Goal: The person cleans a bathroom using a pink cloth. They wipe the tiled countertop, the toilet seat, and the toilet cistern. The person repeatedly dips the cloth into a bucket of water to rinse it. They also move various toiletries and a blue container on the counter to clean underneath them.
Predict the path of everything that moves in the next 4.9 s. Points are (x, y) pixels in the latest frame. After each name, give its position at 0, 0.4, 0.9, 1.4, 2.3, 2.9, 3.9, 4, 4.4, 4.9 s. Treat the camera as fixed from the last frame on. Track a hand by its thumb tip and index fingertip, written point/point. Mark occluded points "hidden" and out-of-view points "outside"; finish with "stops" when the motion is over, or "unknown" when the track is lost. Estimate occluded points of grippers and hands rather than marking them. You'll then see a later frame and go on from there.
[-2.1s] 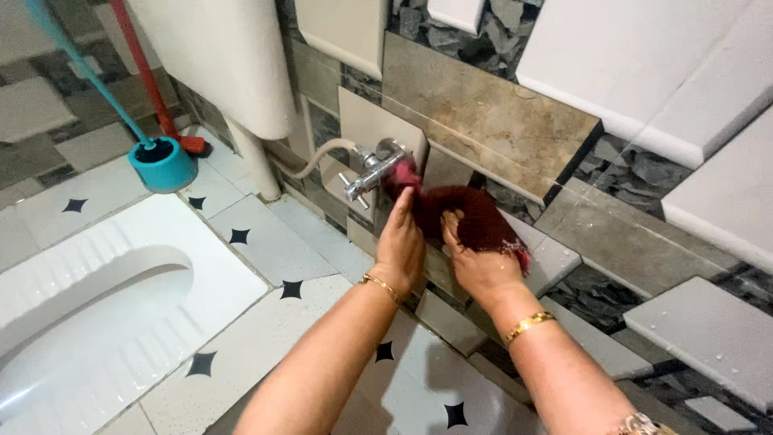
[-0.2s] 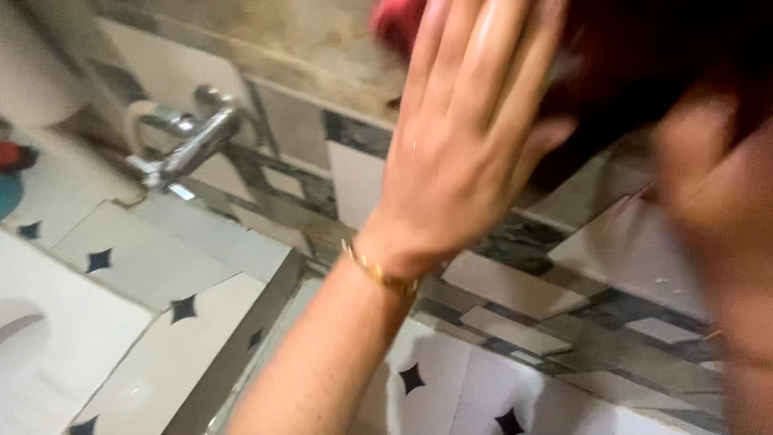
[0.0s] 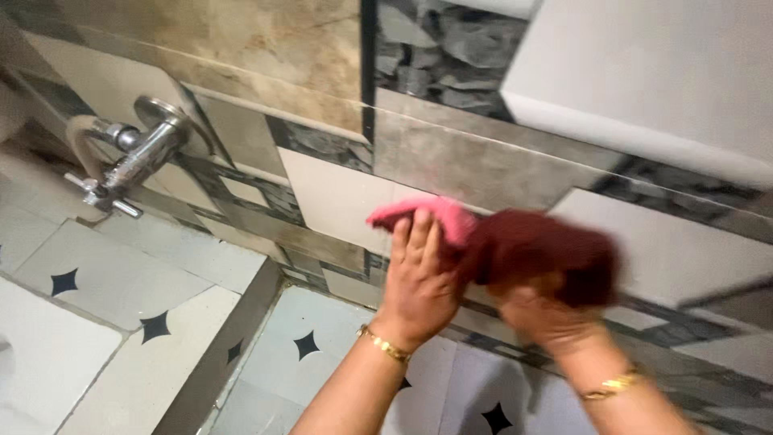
pink and maroon cloth: (495, 248) (487, 293) outside (671, 363) outside outside outside outside outside outside
left hand: (466, 271)/(472, 242) (467, 330)/(450, 305) outside (614, 391)/(630, 355) (730, 412)/(759, 385) outside outside outside outside outside/(693, 422)
right hand: (497, 260)/(496, 244) (510, 334)/(495, 313) outside (688, 411)/(689, 395) outside outside outside outside outside outside

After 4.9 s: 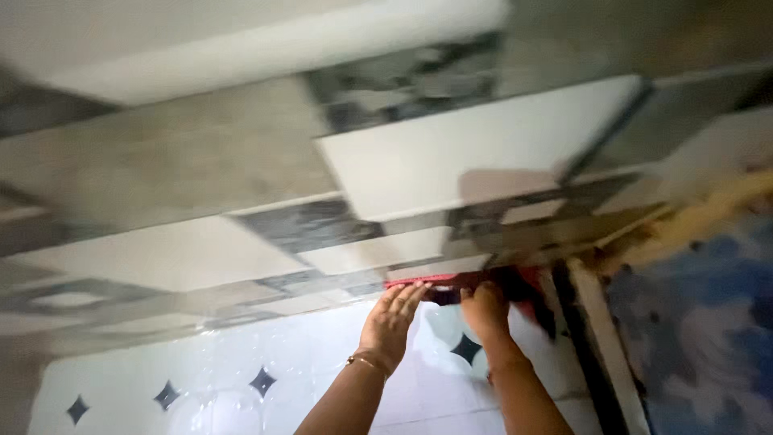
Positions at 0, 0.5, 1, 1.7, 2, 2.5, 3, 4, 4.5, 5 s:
pink and maroon cloth: (469, 285) (295, 244) (248, 305) (68, 296) outside (111, 344) outside (105, 356) (174, 348) (286, 365)
left hand: (401, 326)/(415, 294) (289, 290)/(238, 236) (246, 306)/(193, 281) (91, 311)/outside outside (101, 344)/(96, 329) outside (98, 368)/(49, 368) (158, 372)/(141, 350) (246, 364)/(258, 360)
right hand: (462, 289)/(475, 290) (328, 270)/(352, 258) (278, 317)/(265, 310) (88, 315)/(70, 313) outside (159, 358)/(145, 339) outside (141, 366)/(130, 356) (219, 358)/(207, 346) (306, 350)/(305, 338)

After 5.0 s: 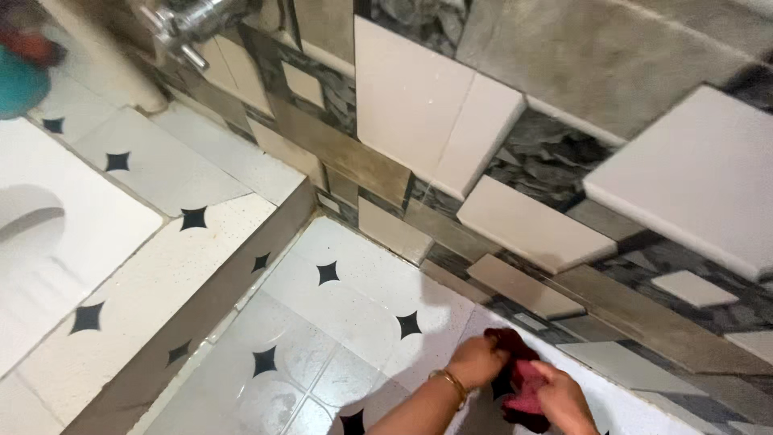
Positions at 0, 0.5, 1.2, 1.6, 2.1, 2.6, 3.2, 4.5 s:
pink and maroon cloth: (519, 377) (550, 299) (373, 105) (344, 33) hidden hidden (170, 216) hidden
left hand: (508, 355)/(499, 353) (548, 265)/(561, 303) (367, 182)/(378, 173) (307, 185)/(319, 178) (236, 191)/(255, 183) (224, 232)/(249, 228) (198, 274)/(198, 261) outside
right hand: (535, 376)/(530, 362) (539, 308)/(557, 264) (395, 154)/(349, 120) (366, 71)/(317, 47) (142, 37)/(140, 18) (168, 75)/(149, 63) (182, 226)/(172, 205) outside

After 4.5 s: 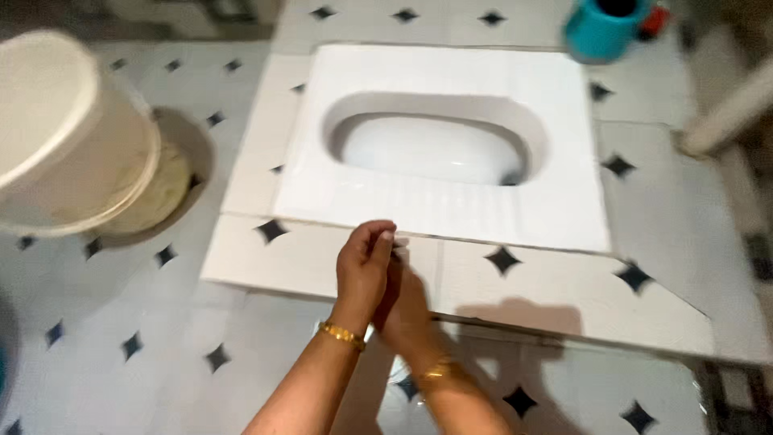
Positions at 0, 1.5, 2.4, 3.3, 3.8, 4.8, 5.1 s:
pink and maroon cloth: hidden (223, 168) outside (269, 69) (249, 242) (543, 390) (555, 407)
left hand: (387, 237)/(390, 229) (255, 197)/(225, 178) (257, 187)/(234, 178) (245, 165)/(224, 160) (218, 218)/(198, 212) outside/(471, 432) outside/(497, 430)
right hand: (368, 288)/(368, 263) (243, 192)/(226, 172) (381, 19)/(382, 6) (282, 82)/(280, 76) (267, 264)/(243, 254) (542, 408)/(540, 389) (548, 423)/(555, 407)

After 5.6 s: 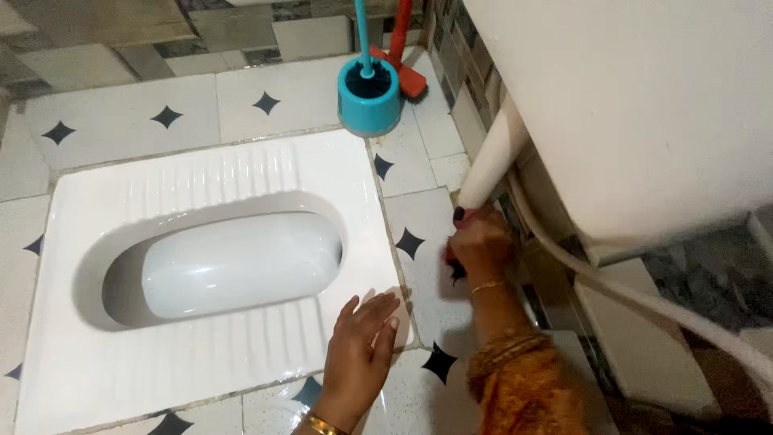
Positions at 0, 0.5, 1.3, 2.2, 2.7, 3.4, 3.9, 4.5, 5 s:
pink and maroon cloth: (465, 237) (482, 240) (444, 146) (475, 280) (402, 351) hidden outside hidden hidden
left hand: (391, 322)/(394, 304) (398, 333)/(403, 317) (386, 300)/(390, 284) (408, 323)/(412, 304) (371, 350)/(373, 322) unknown
right hand: (459, 228)/(473, 217) (475, 235)/(486, 227) (438, 148)/(454, 136) (478, 309)/(469, 278) (411, 322)/(401, 312) unknown

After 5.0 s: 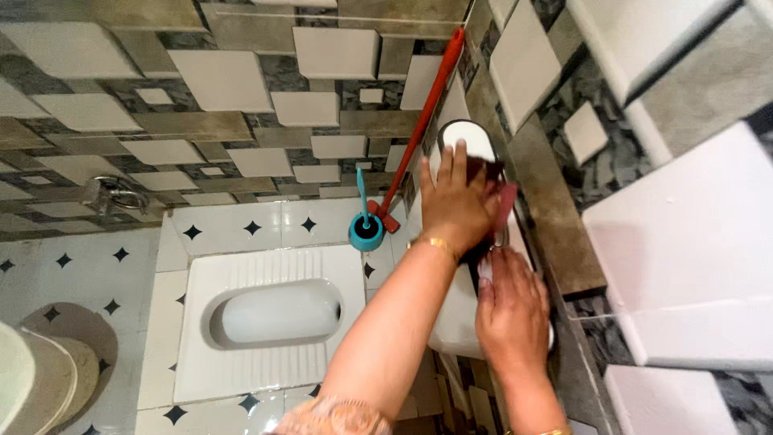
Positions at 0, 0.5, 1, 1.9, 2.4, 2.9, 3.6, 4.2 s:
pink and maroon cloth: (489, 203) (466, 146) (457, 227) (409, 241) (446, 226) (427, 293) (403, 225) (443, 207)
left hand: (498, 199)/(482, 166) (471, 130)/(460, 105) (465, 243)/(445, 204) (402, 224)/(410, 229) (446, 224)/(431, 211) (431, 286)/(425, 275) (398, 213)/(406, 213) (445, 212)/(432, 189)
right hand: (487, 281)/(499, 249) (477, 265)/(494, 232) (486, 273)/(496, 233) (491, 291)/(501, 259) (478, 269)/(492, 230) (483, 275)/(494, 237) (487, 290)/(494, 258) (482, 277)/(494, 238)

